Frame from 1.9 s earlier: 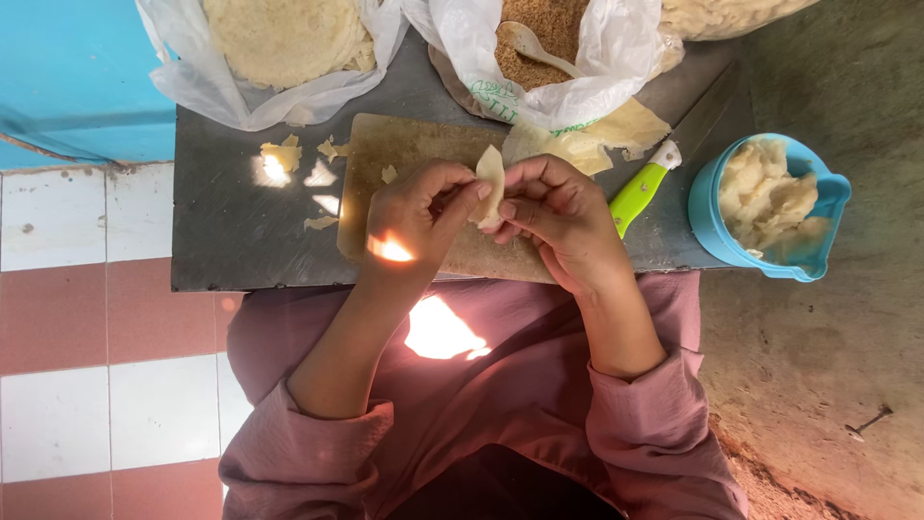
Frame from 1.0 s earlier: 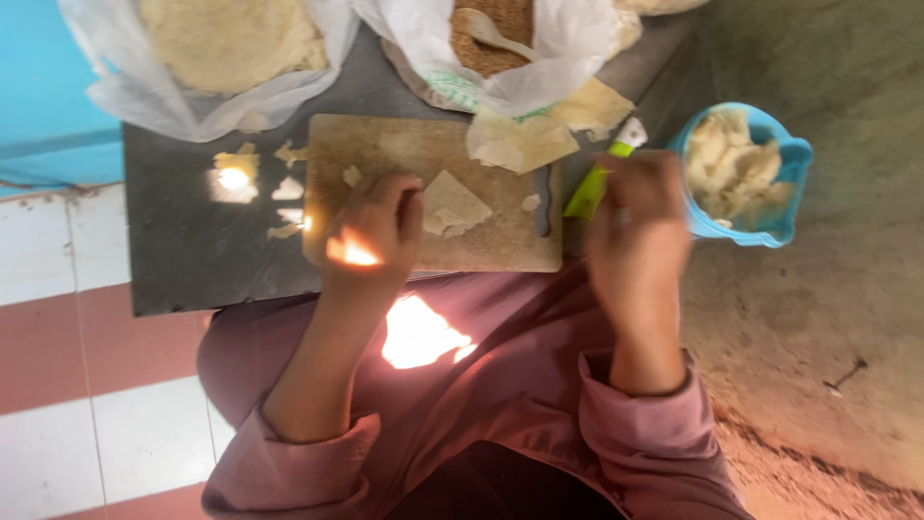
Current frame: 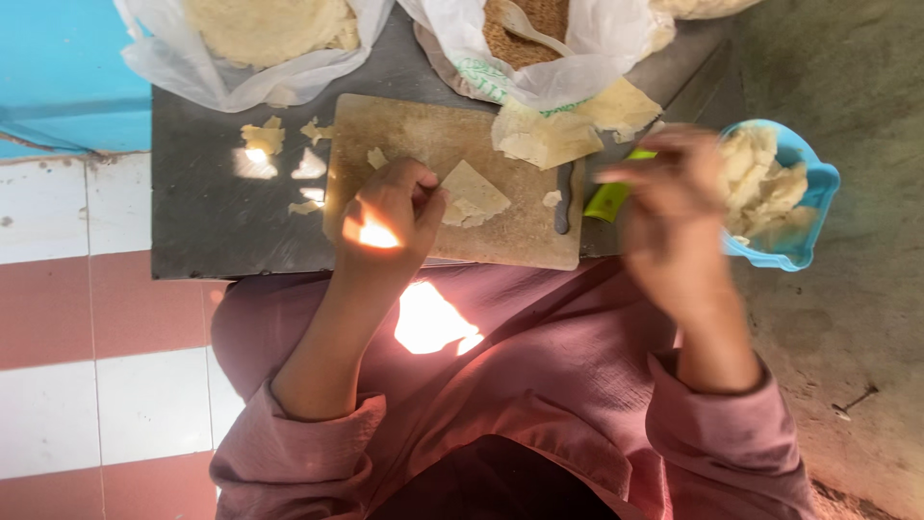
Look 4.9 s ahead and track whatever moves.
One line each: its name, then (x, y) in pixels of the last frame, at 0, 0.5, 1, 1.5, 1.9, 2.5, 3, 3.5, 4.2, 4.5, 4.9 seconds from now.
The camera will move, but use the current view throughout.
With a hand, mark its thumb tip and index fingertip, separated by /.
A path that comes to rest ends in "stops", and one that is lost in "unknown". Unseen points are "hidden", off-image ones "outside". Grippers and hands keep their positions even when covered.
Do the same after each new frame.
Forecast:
small plastic spoon: (528, 29) (528, 29) (528, 29) (528, 29) (528, 29) outside (541, 5) (547, 27) (575, 31) (579, 26) (530, 164)
left hand: (442, 194)/(429, 188) (439, 200)/(428, 190) (435, 200)/(424, 193) (438, 200)/(428, 191) (441, 195)/(426, 192) (440, 207)/(429, 208) (439, 209)/(428, 209) (441, 212)/(425, 216) (440, 210)/(431, 204) stops
right hand: (647, 201)/(613, 182) (493, 203)/(462, 164) (712, 249)/(703, 195) (704, 269)/(706, 246) (583, 80)/(579, 70) outside outside (595, 9)/(583, 14) (632, 17)/(621, 18) (642, 12)/(631, 14) (594, 153)/(584, 148)

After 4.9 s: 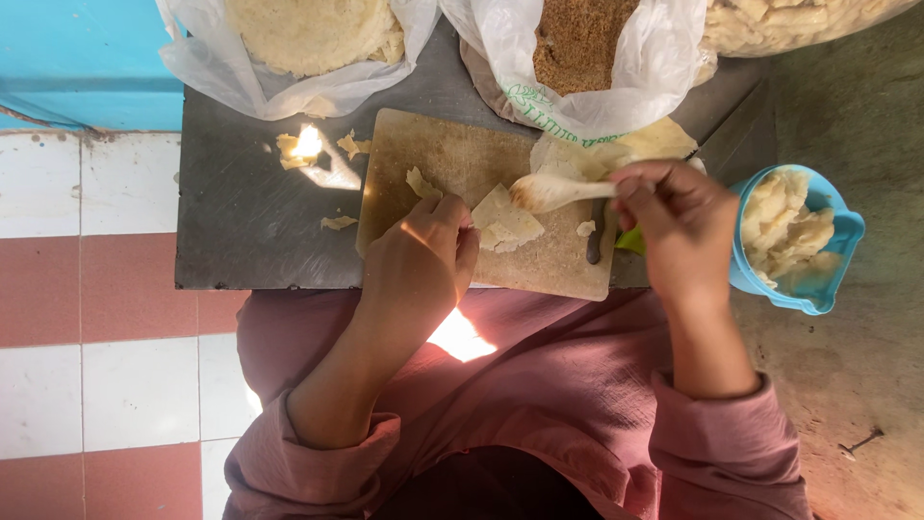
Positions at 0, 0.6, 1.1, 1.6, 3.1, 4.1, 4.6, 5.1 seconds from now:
small plastic spoon: (566, 191) (543, 223) (539, 225) (551, 217) (609, 61) stops
left hand: (473, 233)/(461, 229) (479, 227)/(470, 225) (484, 227)/(475, 225) (485, 227)/(478, 220) (489, 230)/(490, 208) (485, 257)/(491, 232) (492, 229)/(487, 221) (487, 245)/(488, 219)
right hand: (629, 183)/(620, 178) (596, 228)/(586, 217) (592, 234)/(581, 222) (609, 223)/(601, 210) (510, 224)/(520, 201) (508, 240)/(509, 226) (511, 238)/(510, 221) (511, 222)/(511, 216)

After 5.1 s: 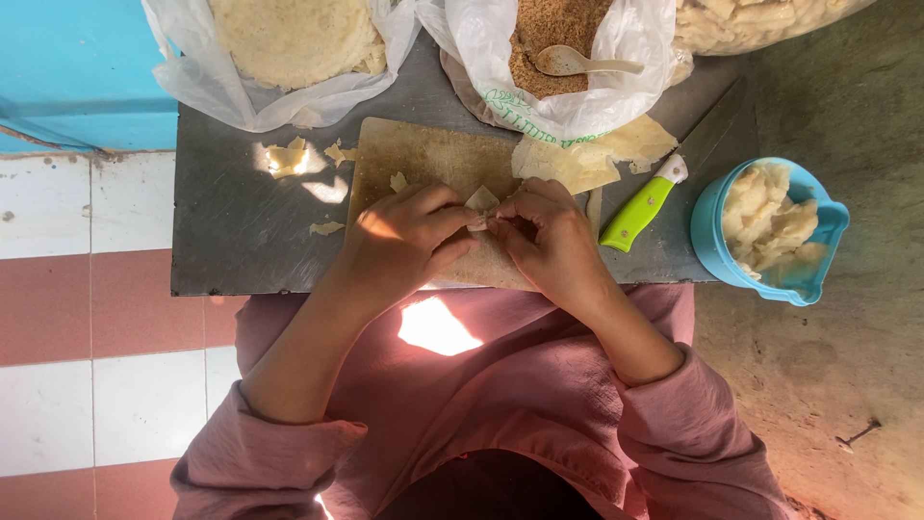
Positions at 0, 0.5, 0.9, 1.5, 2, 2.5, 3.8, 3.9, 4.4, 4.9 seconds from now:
thin triangular pastry wrapper: hidden hidden hidden hidden hidden hidden hidden hidden (667, 132) (520, 186)
layered pastry wrapper pieces: (640, 143) (640, 143) (640, 143) (640, 143) (640, 143) (640, 143) (640, 143) (640, 143) (670, 130) (524, 177)
left hand: (473, 246)/(473, 221) (471, 213)/(466, 214) (472, 224)/(477, 209) (473, 222)/(468, 213) (476, 216)/(472, 209) (459, 214)/(470, 175) (420, 180)/(401, 124) (425, 180)/(408, 124) (536, 185)/(543, 154) (511, 209)/(511, 175)
right hand: (497, 224)/(497, 217) (488, 223)/(490, 212) (487, 226)/(490, 211) (487, 233)/(489, 212) (490, 224)/(491, 197) (495, 216)/(492, 174) unknown

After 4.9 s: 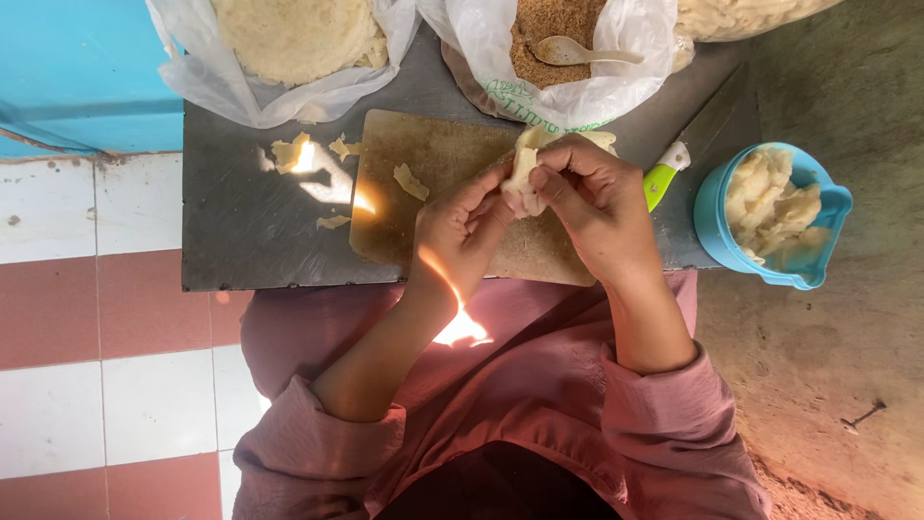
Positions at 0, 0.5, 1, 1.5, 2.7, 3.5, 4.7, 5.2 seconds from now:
thin triangular pastry wrapper: (523, 176) (519, 176) (484, 177) (498, 166) (528, 205) (537, 198) (498, 213) (507, 221)
layered pastry wrapper pieces: (527, 168) (524, 171) (643, 160) (620, 159) (642, 154) stops
left hand: (514, 200)/(513, 166) (521, 219)/(511, 201) (458, 164)/(448, 167) (493, 185)/(488, 155) (515, 224)/(523, 209) (480, 203)/(484, 203) (476, 211)/(470, 200) (488, 207)/(483, 163)
right hand: (539, 176)/(534, 174) (526, 198)/(531, 186) (680, 144)/(685, 148) (590, 167)/(611, 127) (535, 235)/(552, 206) (600, 208)/(595, 203) (774, 233)/(758, 213) (804, 241)/(771, 219)

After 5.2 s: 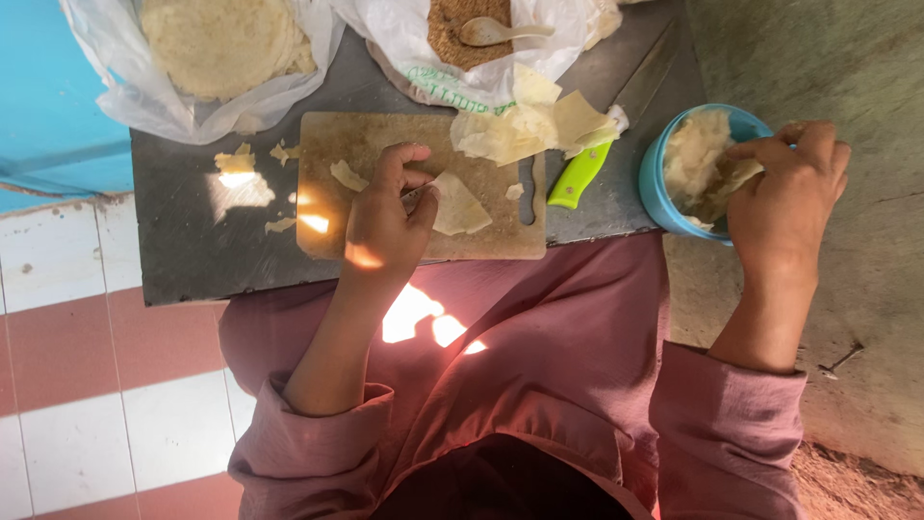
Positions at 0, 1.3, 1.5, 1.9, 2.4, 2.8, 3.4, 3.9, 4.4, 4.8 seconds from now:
small plastic spoon: (505, 32) (505, 32) (505, 32) (505, 32) (505, 32) (505, 32) (503, 44) (499, 25) (513, 42) (488, 171)
thin triangular pastry wrapper: (456, 207) (451, 208) (453, 205) (459, 176) (437, 195) (433, 191) (441, 192) (442, 195) (442, 189) (435, 192)
left hand: (436, 195)/(424, 152) (417, 210)/(404, 207) (425, 199)/(414, 196) (441, 173)/(430, 159) (413, 213)/(394, 190) (414, 210)/(402, 206) (412, 211)/(405, 209) (411, 213)/(405, 213) (413, 212)/(407, 205) (406, 213)/(400, 204)
right hand: (767, 190)/(732, 173) (534, 208)/(522, 176) (727, 187)/(714, 159) (723, 206)/(711, 193) (536, 213)/(486, 181) (474, 194)/(438, 146) (527, 57)/(538, 36) (514, 25)/(507, 22) (556, 19)/(545, 22) (526, 152)/(518, 152)

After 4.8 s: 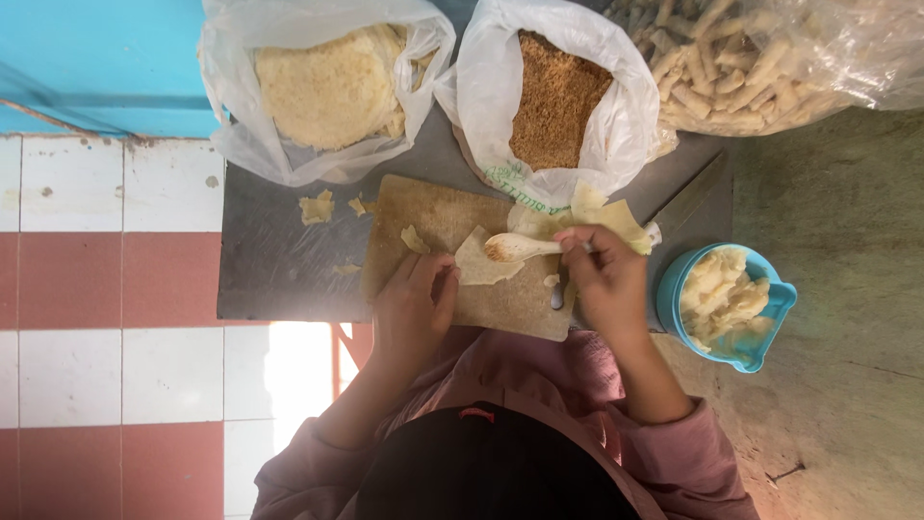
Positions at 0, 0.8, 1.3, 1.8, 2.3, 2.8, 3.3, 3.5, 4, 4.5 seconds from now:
small plastic spoon: (531, 247) (545, 235) (560, 134) stops
left hand: (454, 273)/(449, 264) (468, 275)/(469, 252) (474, 278)/(470, 252) (477, 279)/(473, 263) (477, 278)/(475, 262) (478, 278)/(475, 265) (478, 279)/(478, 257) (477, 284)/(480, 269) (477, 281)/(476, 267) (473, 275)/(469, 262)
right hand: (569, 241)/(561, 237) (564, 256)/(559, 239) (514, 264)/(528, 256) (515, 262)/(524, 258) (512, 262)/(524, 256) (514, 260)/(518, 253) (497, 267)/(504, 251) (496, 280)/(494, 265) (498, 270)/(503, 263) (489, 271)/(494, 263)

